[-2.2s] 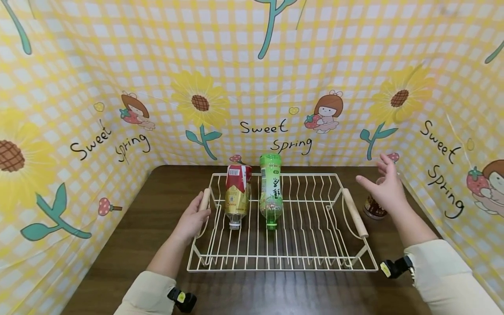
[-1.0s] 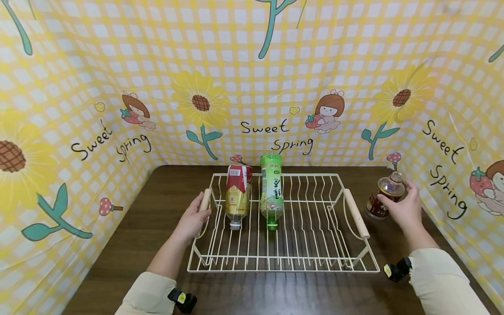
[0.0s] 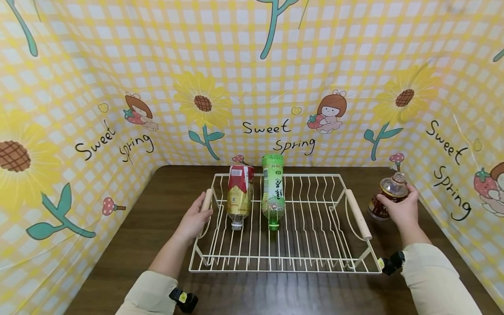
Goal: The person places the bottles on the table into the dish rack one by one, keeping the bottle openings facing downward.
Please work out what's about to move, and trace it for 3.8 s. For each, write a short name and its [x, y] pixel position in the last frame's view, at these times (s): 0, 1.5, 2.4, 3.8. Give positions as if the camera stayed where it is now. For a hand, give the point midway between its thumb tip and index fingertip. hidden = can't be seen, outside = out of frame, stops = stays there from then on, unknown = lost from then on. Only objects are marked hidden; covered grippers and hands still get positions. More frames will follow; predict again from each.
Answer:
brown-labeled plastic bottle: [388, 197] [377, 179] [350, 171] [303, 191]
left hand: [201, 200] [201, 200] [201, 200] [235, 188]
right hand: [384, 189] [369, 167] [338, 161] [292, 190]

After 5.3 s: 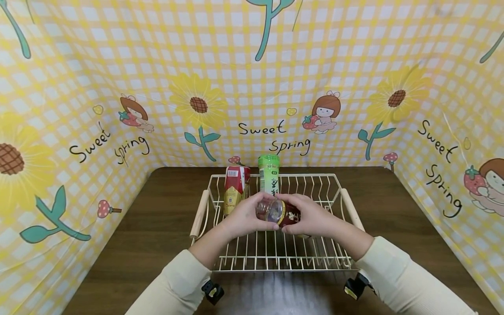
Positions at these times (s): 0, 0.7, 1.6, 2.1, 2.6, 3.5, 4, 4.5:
brown-labeled plastic bottle: [280, 213] [277, 205] [266, 184] [274, 189] [276, 192] [293, 188] [303, 184] [306, 188]
left hand: [268, 212] [254, 202] [240, 190] [256, 198] [261, 203] [241, 197] [201, 193] [197, 200]
right hand: [270, 211] [278, 196] [284, 191] [287, 186] [284, 186] [299, 177] [304, 171] [304, 174]

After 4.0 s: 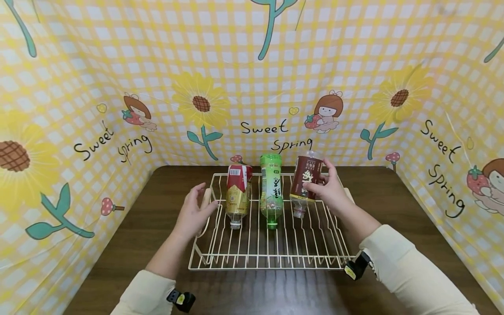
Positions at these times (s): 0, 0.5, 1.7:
brown-labeled plastic bottle: [305, 183] [308, 187] [306, 196]
right hand: [306, 170] [306, 173] [302, 182]

